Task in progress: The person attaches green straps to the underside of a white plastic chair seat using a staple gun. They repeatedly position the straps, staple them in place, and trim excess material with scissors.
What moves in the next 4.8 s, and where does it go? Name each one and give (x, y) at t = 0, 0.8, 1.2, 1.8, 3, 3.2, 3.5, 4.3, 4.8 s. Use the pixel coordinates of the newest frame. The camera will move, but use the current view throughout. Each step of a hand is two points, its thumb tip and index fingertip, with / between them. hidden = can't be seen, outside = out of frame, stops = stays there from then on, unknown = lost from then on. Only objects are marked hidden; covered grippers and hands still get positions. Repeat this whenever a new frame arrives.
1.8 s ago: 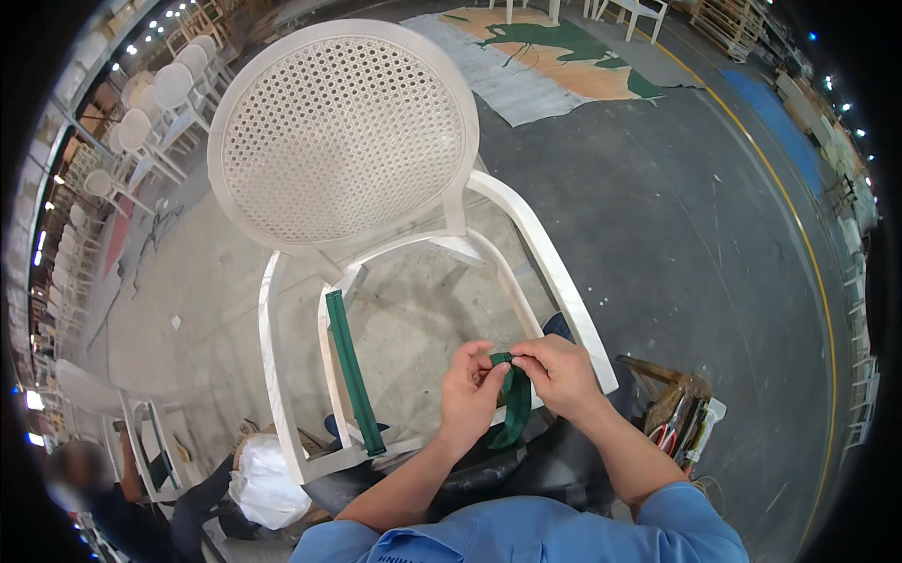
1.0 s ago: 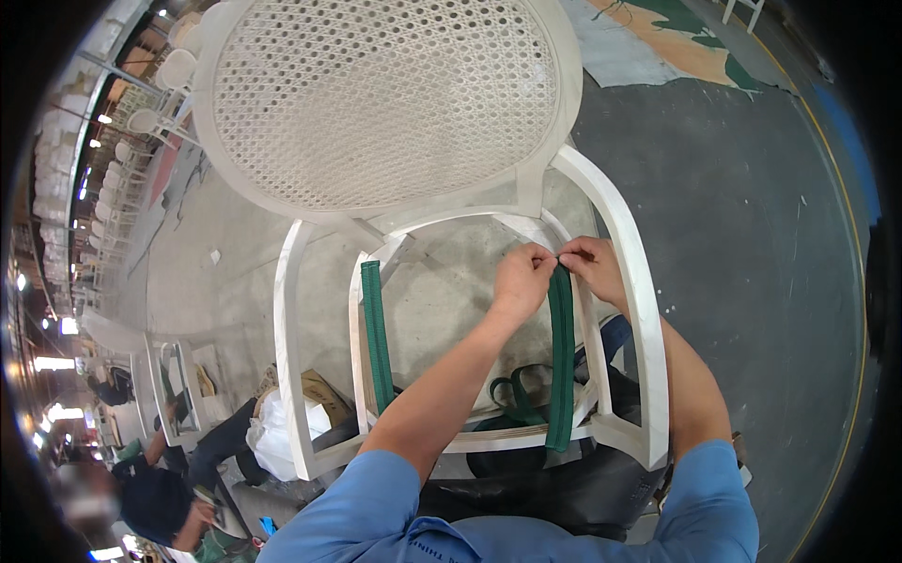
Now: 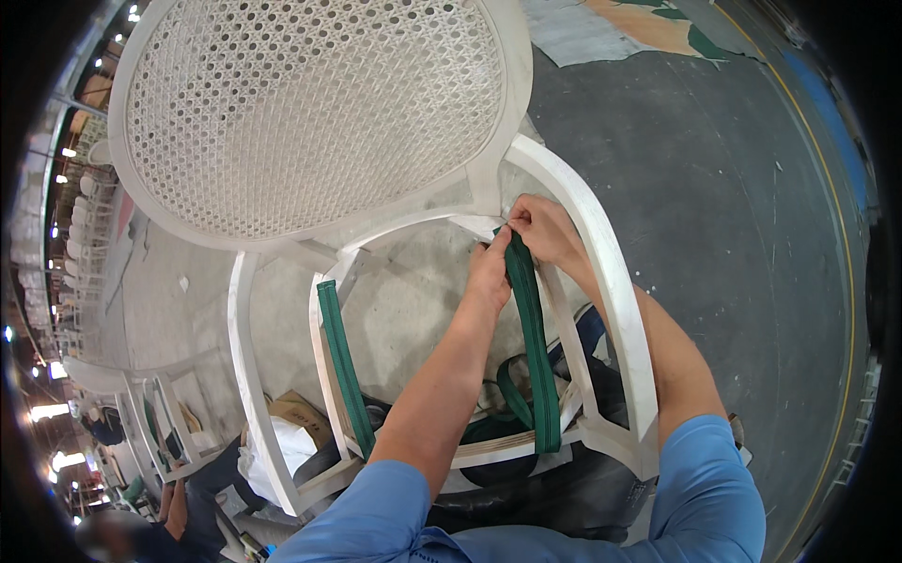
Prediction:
green webbing strap: (536, 338) (530, 343) (529, 340) (550, 340) (548, 337) (547, 335) (546, 339) (524, 451) hidden
pneumatic staple gun: (732, 484) (732, 484) (723, 481) (772, 560) (537, 252) (537, 253) (537, 256) (531, 390) (503, 475)
left hand: (503, 224)/(511, 230) (502, 217)/(514, 221) (498, 211)/(505, 218) (520, 217)/(520, 226) (522, 221)/(514, 230) (520, 221)/(512, 228) (523, 233)/(520, 231) (501, 334)/(543, 344) (450, 550)/(459, 523)
right hand: (515, 220)/(517, 217) (755, 479)/(753, 480) (715, 476)/(722, 472) (791, 490)/(796, 450) (522, 231)/(532, 236) (521, 234)/(531, 240) (519, 235)/(529, 240) (561, 317)/(551, 311) (495, 424)/(433, 419)

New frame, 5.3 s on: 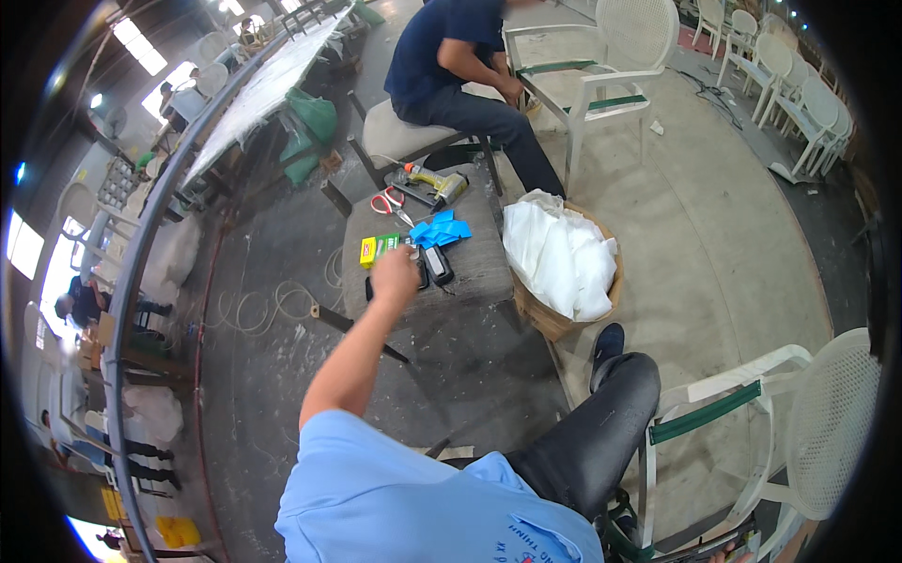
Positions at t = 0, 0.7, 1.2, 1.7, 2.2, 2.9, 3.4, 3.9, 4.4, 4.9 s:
pneumatic staple gun: (719, 543) (718, 543) (715, 546) (710, 541) (711, 532) (707, 533) (708, 533) (707, 524) (712, 540) (711, 543)
small black and grey phone: (437, 263) (437, 263) (437, 263) (437, 263) (437, 263) (437, 263) (437, 263) (450, 265) (424, 273) (399, 280)
left hand: (417, 265)/(418, 252) (401, 252)/(405, 226) (405, 226)/(399, 214) (397, 223)/(386, 225) (382, 206)/(378, 217) (409, 246)/(401, 242) (438, 244)/(413, 236) (457, 266)/(437, 240) (405, 272)/(405, 248) (410, 247)/(400, 246)
right hand: (763, 530)/(747, 518) (756, 526)/(737, 519) (753, 529)/(733, 522) (751, 529)/(730, 522) (748, 530)/(726, 523) (748, 526)/(722, 521) (747, 525)/(722, 521) (748, 515)/(724, 512) (750, 520)/(727, 516) (746, 526)/(724, 522)

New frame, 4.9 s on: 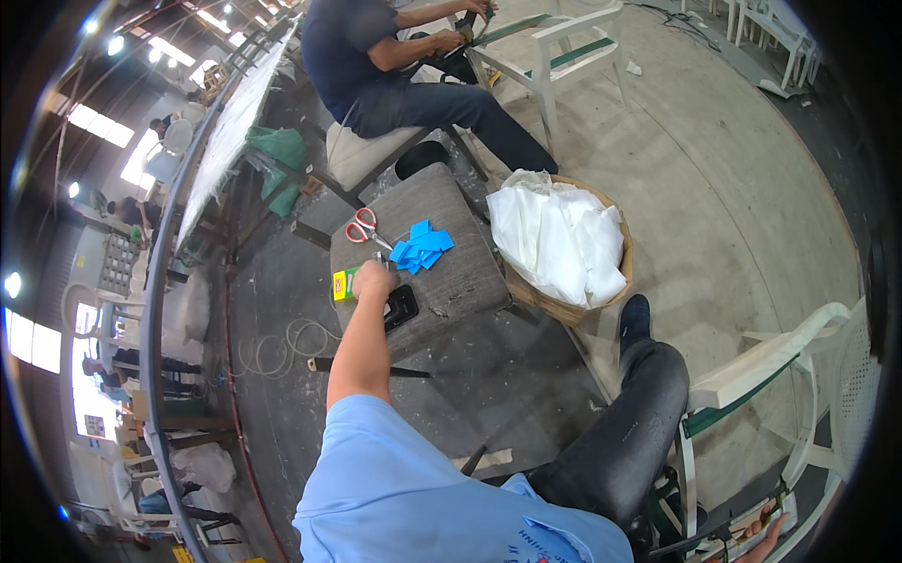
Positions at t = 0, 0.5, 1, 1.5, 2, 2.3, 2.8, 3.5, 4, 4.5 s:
pneumatic staple gun: (754, 524) (750, 520) (747, 517) (747, 515) (744, 528) (742, 528) (739, 539) outside hidden hidden
strip of metal staples: hidden hidden hidden hidden (374, 271) (382, 273) (486, 346) (727, 497) (753, 538) hidden
left hand: (385, 273)/(376, 272) (359, 260)/(354, 263) (363, 257)/(352, 260) (358, 255)/(346, 267) (343, 270)/(337, 274) (371, 290)/(374, 282) (387, 270)/(382, 273) (745, 479)/(743, 477) (761, 532)/(764, 526) (725, 558)/(726, 546)
right hand: (788, 503)/(767, 500) (787, 500)/(766, 496) (784, 495)/(764, 492) (784, 495)/(764, 492) (784, 509)/(772, 499) (784, 505)/(772, 496) (782, 519)/(774, 503) (768, 556)/(778, 505) outside/(756, 533) outside/(769, 531)

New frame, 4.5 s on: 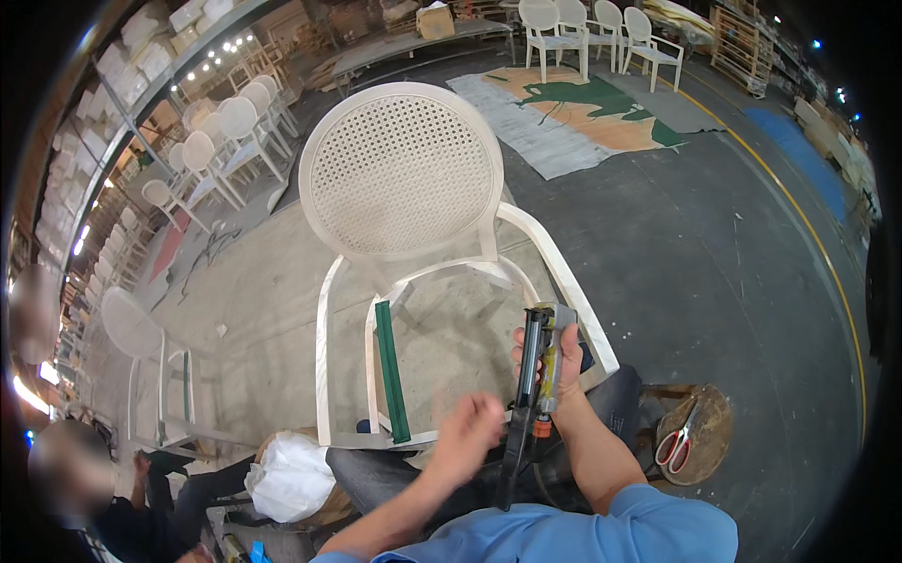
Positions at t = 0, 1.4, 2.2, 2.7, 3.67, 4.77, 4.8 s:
green webbing strap: (523, 425) (523, 425) (495, 411) (499, 413) (514, 373) (531, 384) (530, 385)
pneumatic staple gun: (543, 359) (729, 455) (718, 454) (713, 448) (719, 439) stops
left hand: (499, 410)/(498, 404) (504, 455)/(501, 455) (499, 384)/(488, 368) (498, 409)/(497, 376) (490, 426)/(493, 411) (516, 334)/(516, 335) (518, 327)/(518, 329)
right hand: (580, 321)/(516, 330) (747, 422)/(739, 434) (726, 428)/(721, 441) (719, 438)/(725, 446) (509, 378)/(503, 377) (620, 284)/(617, 276) (622, 279)/(618, 271)

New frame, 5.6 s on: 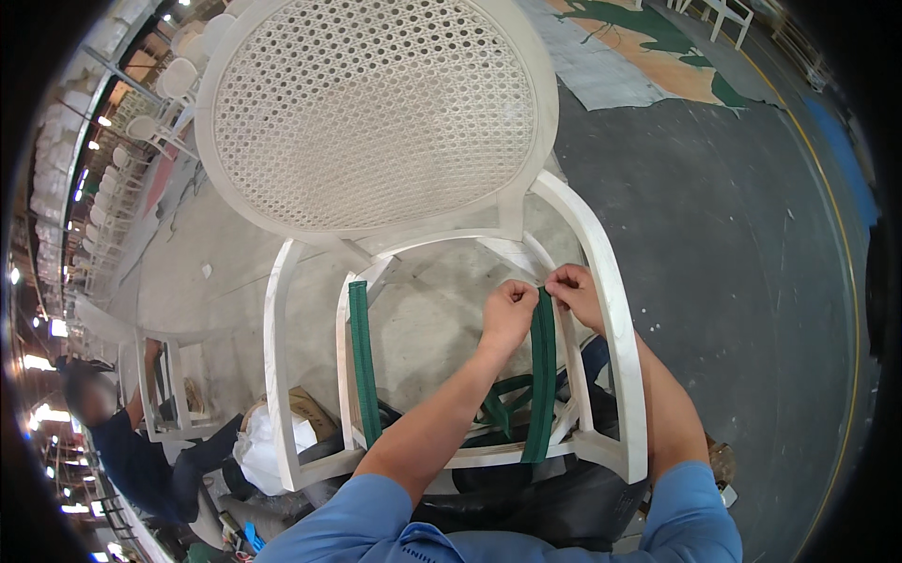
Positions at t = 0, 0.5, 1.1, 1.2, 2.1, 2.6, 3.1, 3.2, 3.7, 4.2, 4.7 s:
green webbing strap: (543, 373) (539, 355) (540, 353) (544, 354) (520, 350) (545, 354) (564, 357) stops
pneumatic staple gun: hidden hidden hidden hidden (700, 508) (791, 510) (503, 281) (514, 271) (527, 270) stops
left hand: (535, 290)/(535, 290) (523, 255)/(525, 262) (522, 250)/(525, 260) (528, 248)/(530, 256) (514, 236)/(521, 240) (527, 244)/(525, 250) (541, 246)/(532, 255) (541, 246)/(532, 258) (539, 249)/(526, 257) (539, 249)/(527, 258) (538, 262)/(535, 257)
right hand: (546, 284)/(547, 283) (534, 247)/(535, 246) (532, 243)/(535, 242) (556, 244)/(555, 241) (697, 508)/(706, 506) (805, 505)/(803, 490) (516, 264)/(531, 264) (523, 257)/(538, 258) (537, 248)/(545, 259) (538, 254)/(547, 263) (530, 252)/(540, 260)

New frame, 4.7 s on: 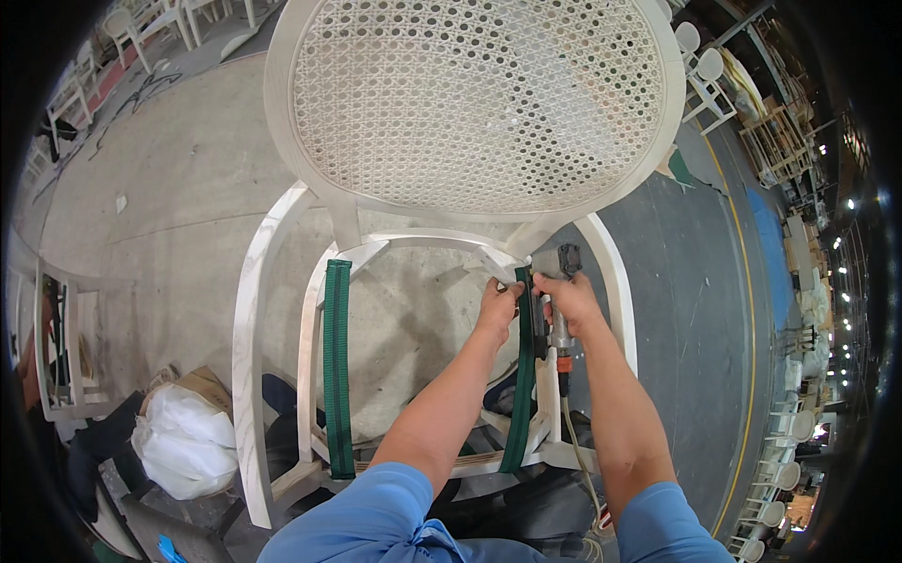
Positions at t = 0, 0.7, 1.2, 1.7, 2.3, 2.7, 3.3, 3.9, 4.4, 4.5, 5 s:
green webbing strap: (526, 369) (523, 369) (522, 370) (519, 366) (517, 386) (495, 379) (473, 362) (489, 363) (495, 356) (498, 347) (484, 328)
pneumatic staple gun: (555, 296) (547, 295) (553, 299) (575, 331) (676, 520) (640, 510) (626, 498) (638, 512) stops
white cane-back armchair frame: (437, 239) (437, 239) (437, 239) (437, 239) (437, 239) (437, 239) (437, 239) (437, 239) (437, 239) (437, 239) (440, 216)
left hand: (522, 282)/(513, 276) (518, 279)/(509, 272) (520, 280)/(511, 274) (524, 316)/(527, 324) (495, 447)/(502, 452) (473, 448)/(483, 455) (453, 419)/(464, 421) (497, 445)/(498, 453) (495, 464)/(481, 463) (500, 457)/(486, 454) (506, 432)/(476, 418)
right hand: (535, 274)/(538, 282) (528, 278)/(534, 287) (535, 280)/(539, 288) (561, 310)/(564, 310) (694, 504)/(686, 506) (660, 494)/(652, 496) (643, 489)/(634, 497) (586, 456)/(587, 444) (484, 426)/(483, 432) (486, 427)/(487, 427) (476, 425)/(482, 418)

